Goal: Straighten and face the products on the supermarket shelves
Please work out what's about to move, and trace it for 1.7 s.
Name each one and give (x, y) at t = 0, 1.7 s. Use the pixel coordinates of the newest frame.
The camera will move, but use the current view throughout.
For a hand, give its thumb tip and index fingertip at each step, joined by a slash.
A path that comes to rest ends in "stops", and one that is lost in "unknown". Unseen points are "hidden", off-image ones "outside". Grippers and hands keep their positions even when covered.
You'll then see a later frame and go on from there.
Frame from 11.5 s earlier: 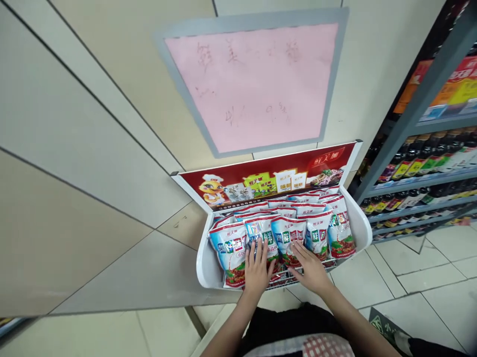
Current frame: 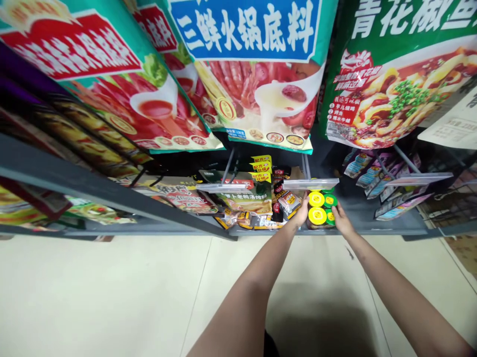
left hand: (309, 197)/(311, 193) (269, 215)/(270, 203)
right hand: (333, 206)/(335, 199) (281, 220)/(281, 209)

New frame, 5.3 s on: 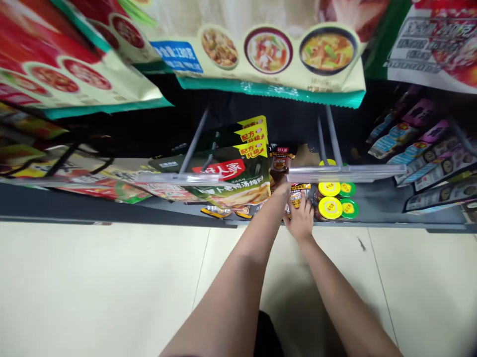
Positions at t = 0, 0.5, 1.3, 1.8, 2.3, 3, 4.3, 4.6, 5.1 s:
black and orange seasoning packet: (247, 210) (247, 210) (247, 210) (247, 210) (243, 207) (234, 207) (240, 211) (239, 230) (248, 262)
right hand: (286, 212)/(289, 196) (287, 213)/(289, 198) (292, 218)/(302, 202) (292, 222)/(291, 203) (286, 208)/(285, 191) (281, 221)/(286, 204) (274, 240)/(276, 217) (270, 248)/(265, 230) (265, 239)/(263, 238)

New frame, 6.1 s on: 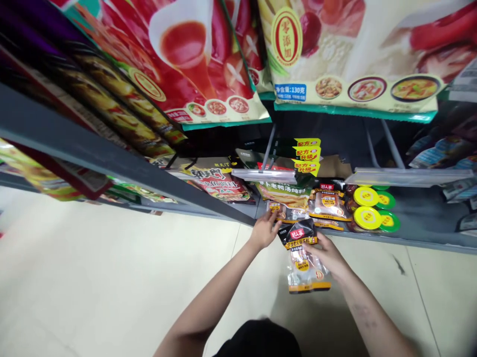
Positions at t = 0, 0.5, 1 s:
black and orange seasoning packet: (303, 258) (284, 232) (272, 220)
left hand: (280, 222)/(279, 211) (285, 240)/(278, 231) (272, 227)/(265, 222)
right hand: (303, 243)/(304, 234) (305, 236)/(314, 225) (311, 237)/(319, 226)

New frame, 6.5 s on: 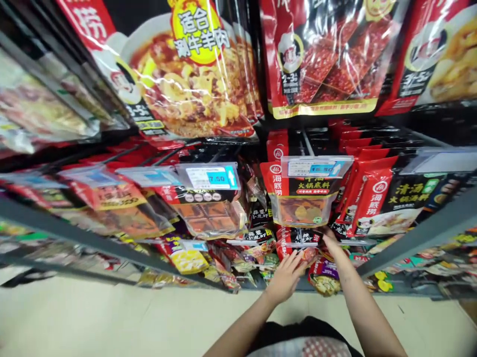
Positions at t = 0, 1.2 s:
red hot pot sauce pouch: (298, 246) (302, 255)
left hand: (295, 278)/(307, 264) (284, 297)/(291, 276)

